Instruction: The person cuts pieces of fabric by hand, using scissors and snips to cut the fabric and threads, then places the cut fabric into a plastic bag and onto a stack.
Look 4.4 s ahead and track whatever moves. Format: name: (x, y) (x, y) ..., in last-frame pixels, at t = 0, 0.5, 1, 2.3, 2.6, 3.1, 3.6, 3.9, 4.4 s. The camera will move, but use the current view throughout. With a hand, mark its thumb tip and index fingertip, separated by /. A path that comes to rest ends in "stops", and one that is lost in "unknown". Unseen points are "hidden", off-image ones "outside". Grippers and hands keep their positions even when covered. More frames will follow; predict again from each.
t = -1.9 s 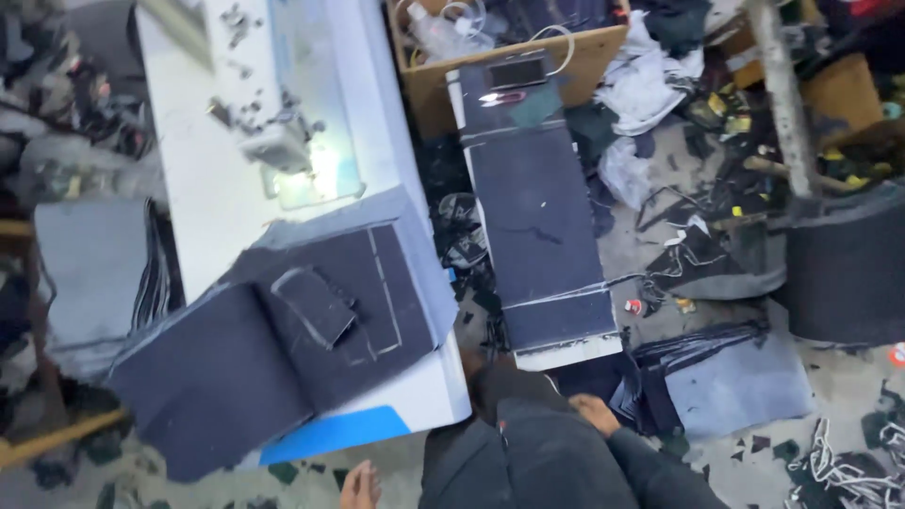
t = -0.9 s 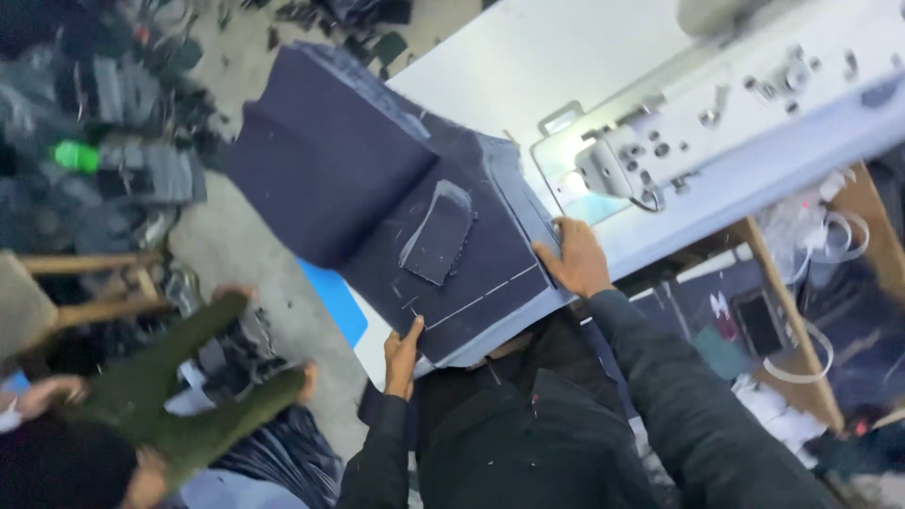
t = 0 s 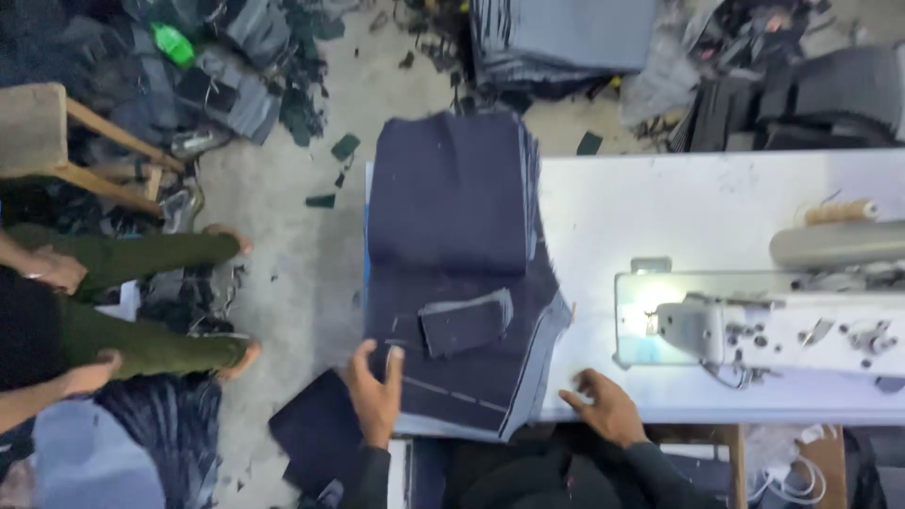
curved dark denim piece: hidden hidden hidden hidden hidden hidden (656, 423) (647, 400) (621, 414)
left hand: (399, 348)/(372, 337) (448, 358)/(404, 340) (444, 361)/(406, 339) (480, 358)/(471, 344) (475, 356)/(470, 346) (470, 350)/(472, 336) (647, 461)/(643, 439) (595, 424)/(585, 405) (600, 400)/(618, 384)
right hand: (560, 391)/(577, 381) (591, 365)/(614, 384) (614, 379)/(633, 386) (617, 378)/(623, 374) (615, 378)/(621, 373) (616, 373)/(624, 368) (654, 413)/(649, 397) (661, 414)/(659, 399) (632, 424)/(623, 413)

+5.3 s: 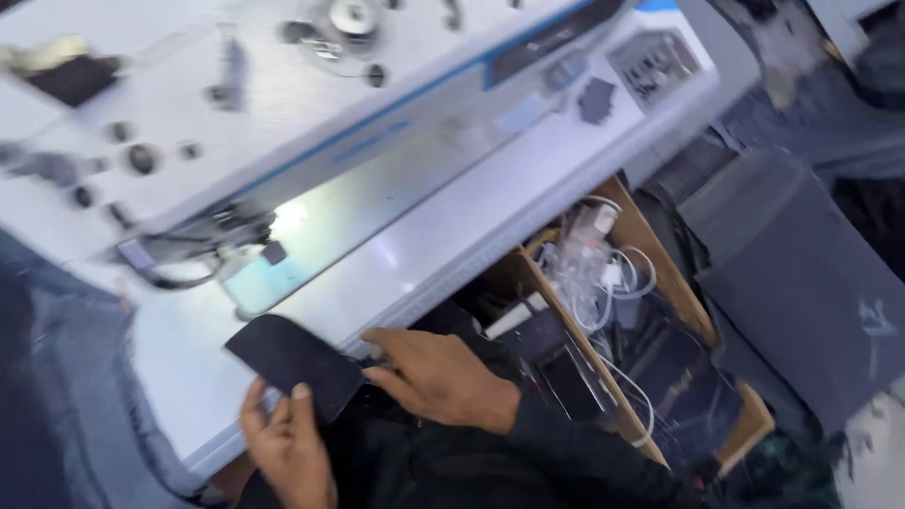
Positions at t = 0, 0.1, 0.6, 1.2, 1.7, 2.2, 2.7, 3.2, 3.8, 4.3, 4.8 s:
curved dark denim piece: (294, 365) (290, 368) (268, 382) (267, 381) (266, 381) (257, 393) (257, 394) (253, 382) (278, 380) (284, 398) (272, 405)
red scissors with black handles: hidden hidden (721, 462) (721, 462) (740, 494) (676, 392) (339, 440) (375, 468) (291, 498) outside (229, 507)
left hand: (308, 389)/(282, 375) (305, 392)/(265, 380) (299, 418)/(264, 394) unknown
right hand: (376, 377)/(374, 336) (417, 364)/(413, 332) (633, 431)/(635, 435) (696, 501)/(704, 505) (734, 492)/(722, 495) (613, 425)/(615, 415) (429, 437)/(451, 447) (474, 471)/(469, 444) (403, 502)/(412, 483) outside/(364, 486) (358, 505)/(366, 484)

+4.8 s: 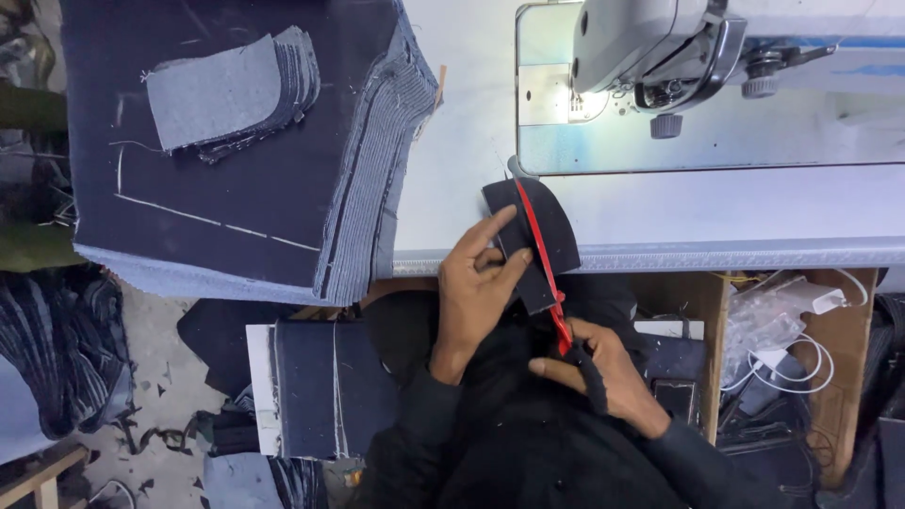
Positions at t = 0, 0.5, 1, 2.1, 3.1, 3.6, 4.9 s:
curved dark denim piece: (532, 238) (544, 234) (550, 162) stops
straight dark denim strip: hidden hidden (507, 215) (774, 235) (807, 228) (825, 222) (834, 193)
red scissors with black handles: (554, 300) (563, 290) (571, 270) (740, 329) (754, 335) (756, 309) (777, 297)
left hand: (528, 257)/(514, 209) (544, 257)/(520, 191) (535, 250)/(514, 191) (776, 246)/(758, 238) (811, 227)/(793, 224) (829, 212)/(800, 216) (834, 222)/(807, 187)
right hand: (538, 366)/(550, 356) (540, 347)/(547, 342) (551, 333)/(575, 343) (722, 375)/(719, 378) (737, 379)/(731, 384) (743, 357)/(728, 366) (762, 346)/(742, 366)

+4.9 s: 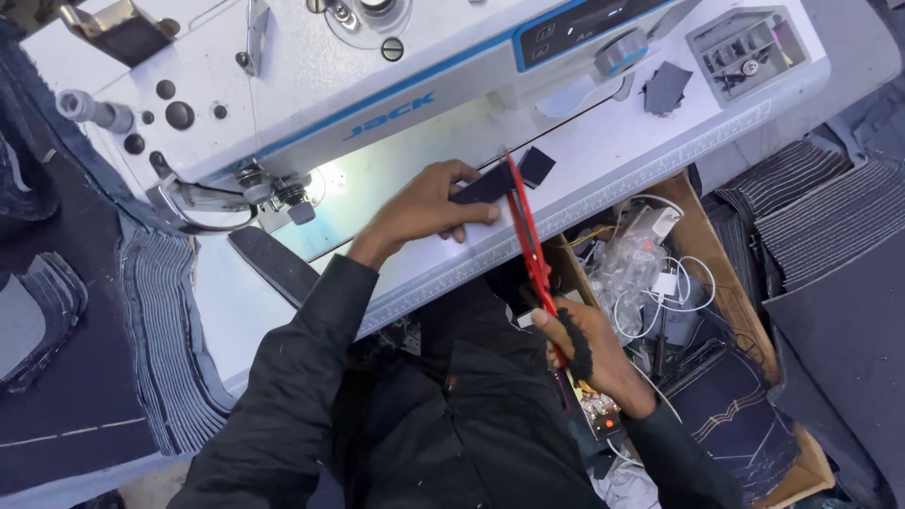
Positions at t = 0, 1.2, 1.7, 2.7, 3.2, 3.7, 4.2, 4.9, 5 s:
curved dark denim piece: (274, 264) (274, 264) (274, 264) (274, 264) (333, 322) (376, 335) (369, 358) (394, 340) (410, 337)
straight dark denim strip: (488, 185) (482, 189) (501, 198) hidden hidden hidden hidden hidden hidden
red scissors with black handles: (537, 269) (530, 266) (526, 265) (539, 332) (434, 334) (381, 243) stops
left hand: (493, 209)/(477, 187) (488, 196)/(484, 209) (490, 204)/(495, 212) (351, 288)/(341, 258) (355, 375)/(350, 352) (376, 384)/(372, 362) (344, 360)/(382, 343) (358, 354)/(381, 339) (380, 352)/(396, 338)
right hand: (537, 317)/(546, 338) (529, 315)/(540, 332) (521, 310)/(533, 322) (531, 388)/(546, 402) (448, 384)/(466, 395) (386, 348)/(400, 318) (378, 393)/(384, 377) (447, 361)/(438, 344) (452, 354)/(441, 325)

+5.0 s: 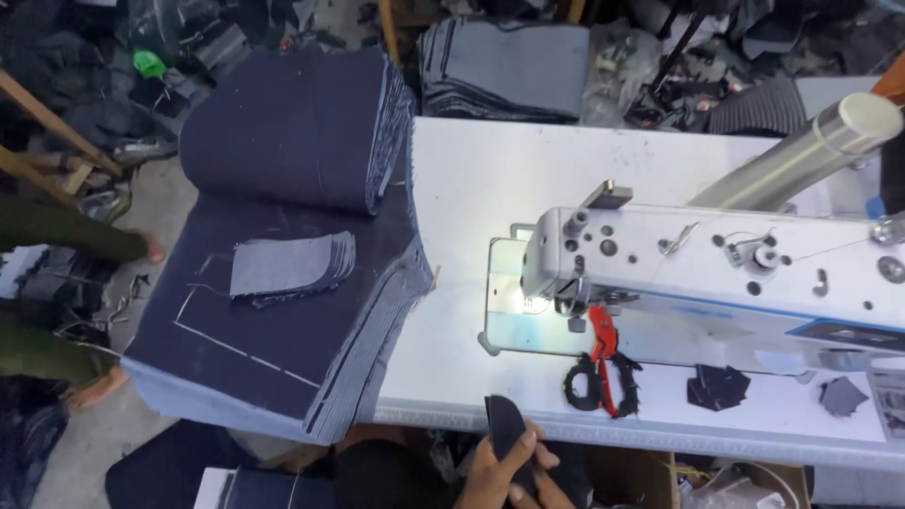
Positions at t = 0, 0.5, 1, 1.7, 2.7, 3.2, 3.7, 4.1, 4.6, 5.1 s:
curved dark denim piece: (509, 438) (500, 460) (524, 390) (508, 395) (525, 383) (525, 388) (532, 409) (540, 425) (523, 408) (514, 429)
red scissors with black handles: (602, 359) (602, 359) (602, 359) (602, 359) (549, 491) (548, 490) (549, 491) (555, 485) stops
left hand: (528, 432)/(535, 431) (514, 402)/(525, 417) (512, 412)/(511, 399) (493, 427)/(500, 416) (530, 421)/(527, 396) (531, 413)/(527, 379) (539, 412)/(536, 374) (548, 432)/(545, 390) (532, 429)/(533, 395) (524, 440)/(536, 426)
right hand: (518, 482)/(526, 448) (512, 491)/(509, 462) (533, 430)/(528, 441) (605, 374)/(623, 370) outside outside outside outside outside outside

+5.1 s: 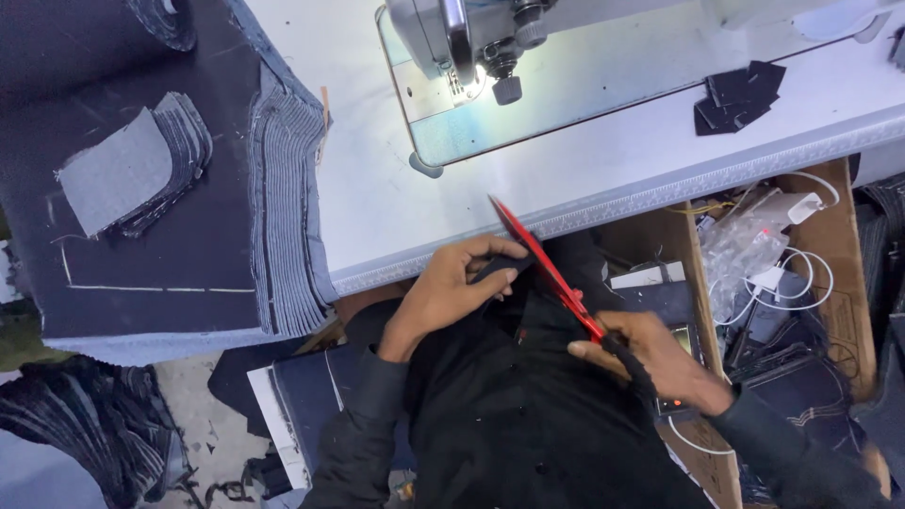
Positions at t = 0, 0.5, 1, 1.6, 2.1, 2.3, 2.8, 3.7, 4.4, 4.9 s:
curved dark denim piece: (502, 266) (501, 241) (564, 194) (628, 149) (657, 103) (628, 107) (638, 123) (666, 90) (659, 96) hidden
red scissors with black handles: (571, 300) (584, 301) (620, 285) (659, 232) (671, 205) (675, 223) (672, 211) (683, 194) (672, 185) (775, 222)
left hand: (512, 278)/(523, 256) (519, 240)/(495, 214) (577, 180)/(554, 152) (626, 140)/(627, 138) (654, 91)/(653, 90) (648, 94)/(637, 80) (642, 116)/(640, 110) (663, 84)/(657, 69) (660, 96)/(654, 76) (748, 110)/(772, 35)
right hand: (574, 350)/(599, 354) (584, 357)/(617, 365) (615, 344)/(629, 358) (645, 283)/(648, 284) (644, 263)/(656, 270) (663, 266)/(661, 276) (658, 260)/(665, 267) (668, 240)/(672, 267) (647, 233)/(657, 260) (730, 272)/(724, 287)

